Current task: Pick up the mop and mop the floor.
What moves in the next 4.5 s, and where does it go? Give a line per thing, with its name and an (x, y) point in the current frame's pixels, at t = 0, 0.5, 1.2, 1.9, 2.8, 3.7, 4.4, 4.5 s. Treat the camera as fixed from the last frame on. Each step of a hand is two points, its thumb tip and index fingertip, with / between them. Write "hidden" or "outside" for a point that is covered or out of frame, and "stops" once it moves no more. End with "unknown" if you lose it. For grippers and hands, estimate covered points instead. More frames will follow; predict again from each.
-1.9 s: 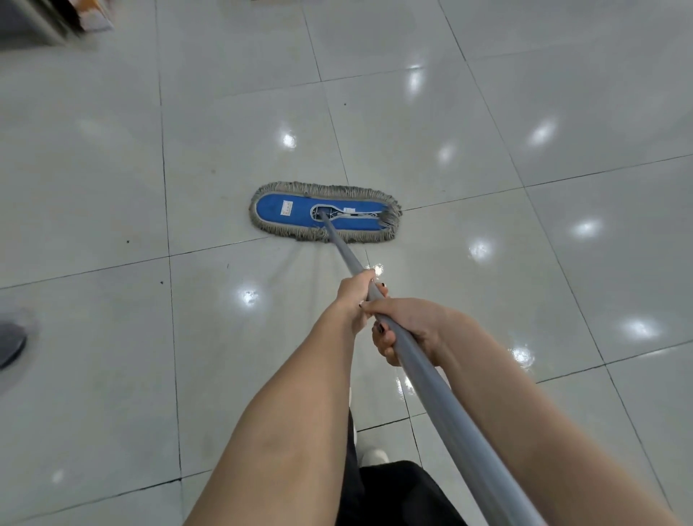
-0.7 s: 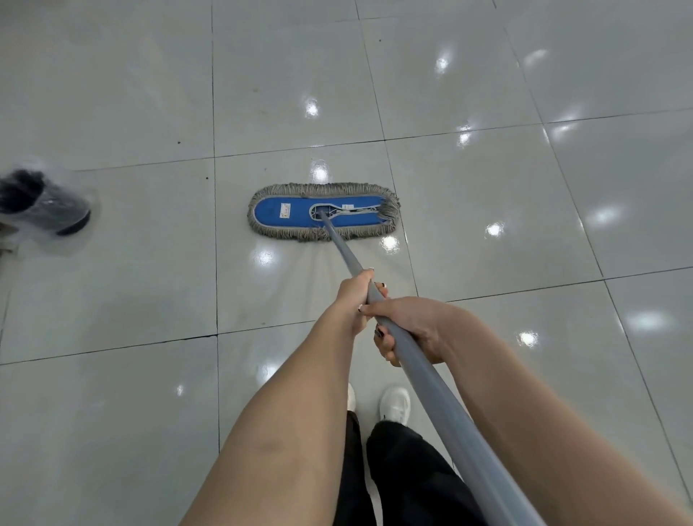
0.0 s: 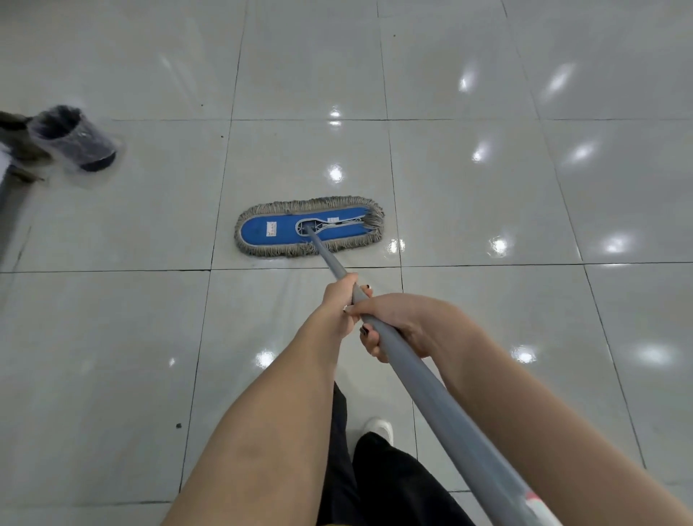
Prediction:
blue flat mop with grey pole: (338, 269) (348, 388) outside outside (195, 316) (202, 435) (164, 323) (158, 300)
left hand: (358, 278)/(361, 285) (376, 375)/(382, 385) outside outside (231, 311)/(234, 331) (245, 417)/(248, 434) (209, 323)/(207, 342) (204, 302)/(200, 322)
right hand: (343, 316)/(363, 327) (375, 453)/(405, 477) outside outside (190, 349)/(185, 375) (186, 514)/outside (140, 377)/(131, 401) (133, 350)/(124, 371)

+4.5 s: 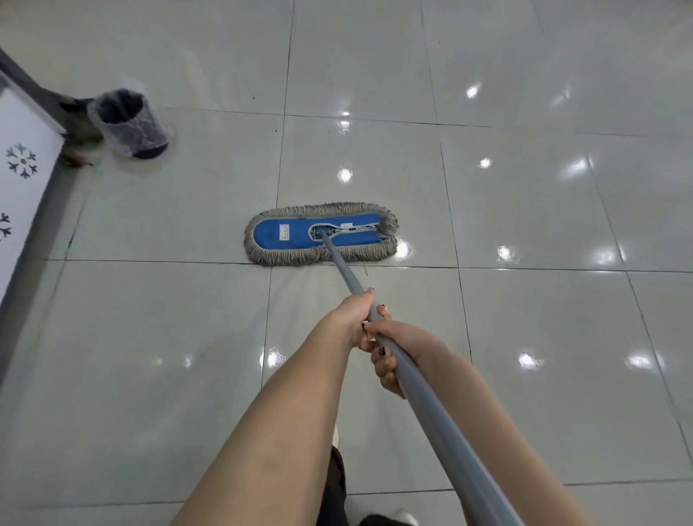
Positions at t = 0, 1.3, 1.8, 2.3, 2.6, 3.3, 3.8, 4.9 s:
blue flat mop with grey pole: (354, 284) (311, 28) outside outside outside outside outside (370, 6)
left hand: (371, 289)/(376, 308) (326, 55)/(329, 64) outside outside outside outside (330, 7)/(332, 19) (379, 37)/(380, 42)
right hand: (359, 331)/(372, 350) (310, 32)/(315, 27) outside outside outside outside outside (373, 4)/(374, 5)

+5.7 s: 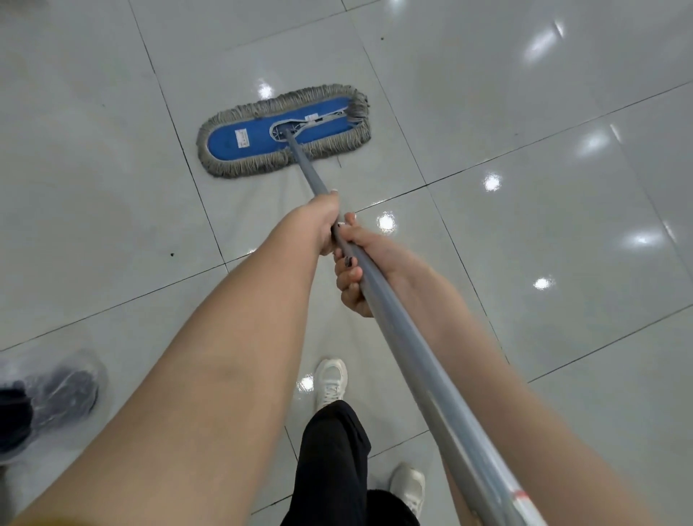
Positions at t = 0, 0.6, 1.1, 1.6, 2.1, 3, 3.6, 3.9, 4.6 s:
blue flat mop with grey pole: (321, 189) (461, 410) outside outside outside outside outside outside outside
left hand: (335, 193)/(341, 214) (462, 374)/(470, 406) outside outside outside outside/(691, 376) outside outside (605, 113)/(575, 101)
right hand: (330, 229)/(343, 256) (489, 507)/outside outside outside outside outside outside outside unknown

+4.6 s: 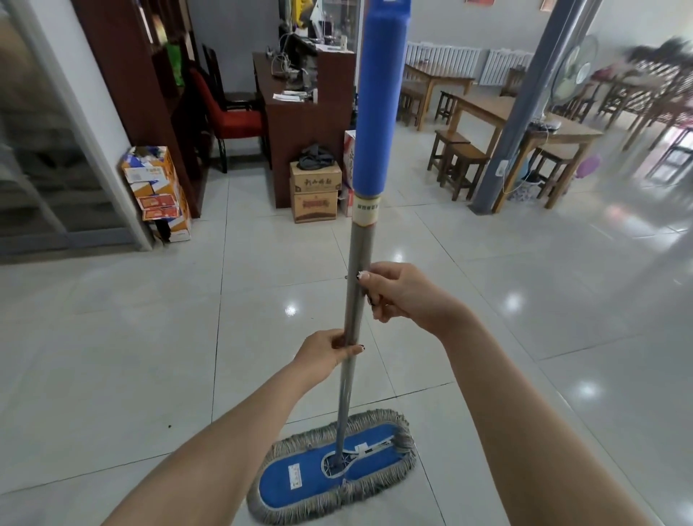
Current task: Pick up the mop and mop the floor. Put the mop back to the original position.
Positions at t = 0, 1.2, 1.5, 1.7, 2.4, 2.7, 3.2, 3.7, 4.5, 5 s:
blue flat mop with grey pole: (353, 325) (355, 265) (322, 258) (289, 244) (116, 195) (16, 183) outside outside outside outside
left hand: (363, 345)/(359, 341) (367, 258)/(362, 278) (324, 257)/(332, 278) (297, 239)/(304, 265) (114, 172)/(143, 206) (10, 154)/(50, 191) outside outside outside outside
right hand: (354, 275)/(354, 288) (342, 205)/(341, 239) (308, 183)/(307, 226) (265, 171)/(271, 212) (49, 63)/(68, 127) outside outside outside outside outside

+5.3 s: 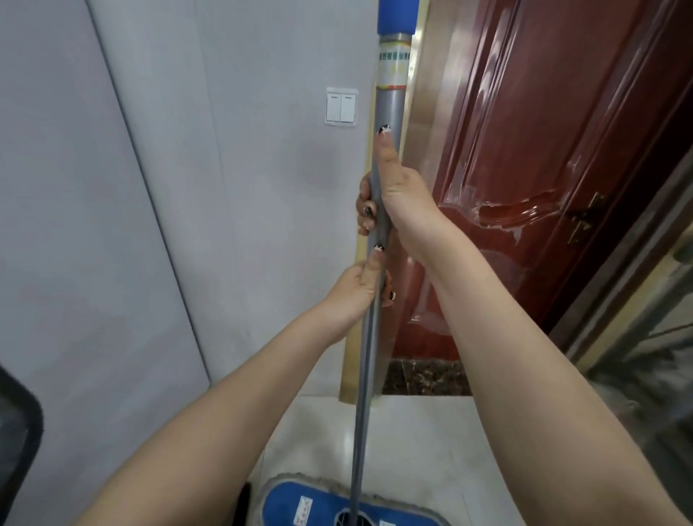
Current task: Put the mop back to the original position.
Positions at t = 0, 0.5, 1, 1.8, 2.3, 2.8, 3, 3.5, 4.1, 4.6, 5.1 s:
blue flat mop with grey pole: (375, 271) (318, 247) (266, 239) (227, 236) (195, 237) (184, 242) (183, 241) (183, 230) (213, 330) stops
left hand: (378, 237)/(387, 284) (315, 206)/(325, 229) (265, 203)/(276, 219) (219, 204)/(232, 216) (189, 211)/(198, 212) (175, 206)/(186, 213) (174, 203)/(184, 215) (145, 196)/(150, 203) (116, 237)/(101, 236) (65, 356)/(47, 357) outside
right hand: (370, 131)/(363, 196) (305, 129)/(305, 170) (254, 146)/(257, 172) (199, 167)/(204, 179) (169, 182)/(176, 182) (163, 191)/(166, 193) (164, 191)/(169, 196) (167, 189)/(172, 185) (142, 216)/(136, 208) (114, 311)/(87, 296) (17, 455)/outside

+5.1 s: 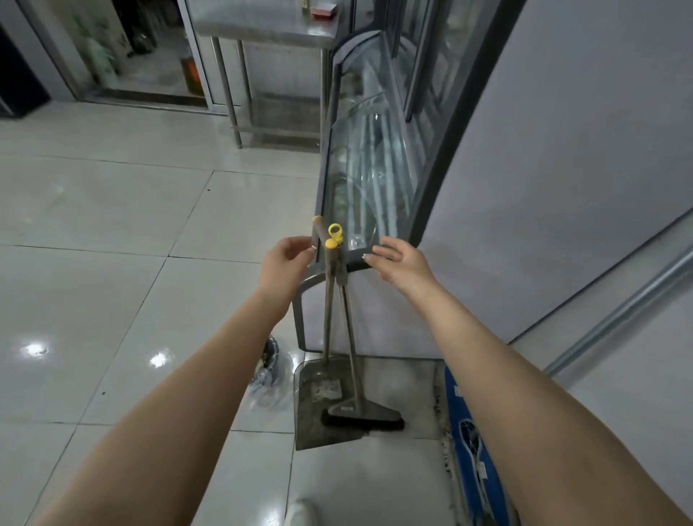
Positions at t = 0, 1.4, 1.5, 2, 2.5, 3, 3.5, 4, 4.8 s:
grey broom with yellow loop cap: (349, 325) (352, 324) (352, 325) (359, 322) (349, 302) (340, 284) (341, 276) (353, 283) (354, 292)
left hand: (311, 251)/(312, 242) (330, 267)/(327, 246) (330, 267)/(327, 246) (335, 270)/(327, 245) (330, 278)/(324, 249) (327, 289)/(329, 258) (344, 290)/(335, 266) (342, 288)/(330, 268) (337, 287)/(332, 263)
right hand: (364, 258)/(376, 241) (342, 250)/(342, 248) (343, 253)/(343, 248) (356, 253)/(354, 248) (344, 220)/(339, 219) (352, 191)/(338, 189) (357, 188)/(346, 185) (326, 248)/(336, 230) (320, 264)/(321, 233)

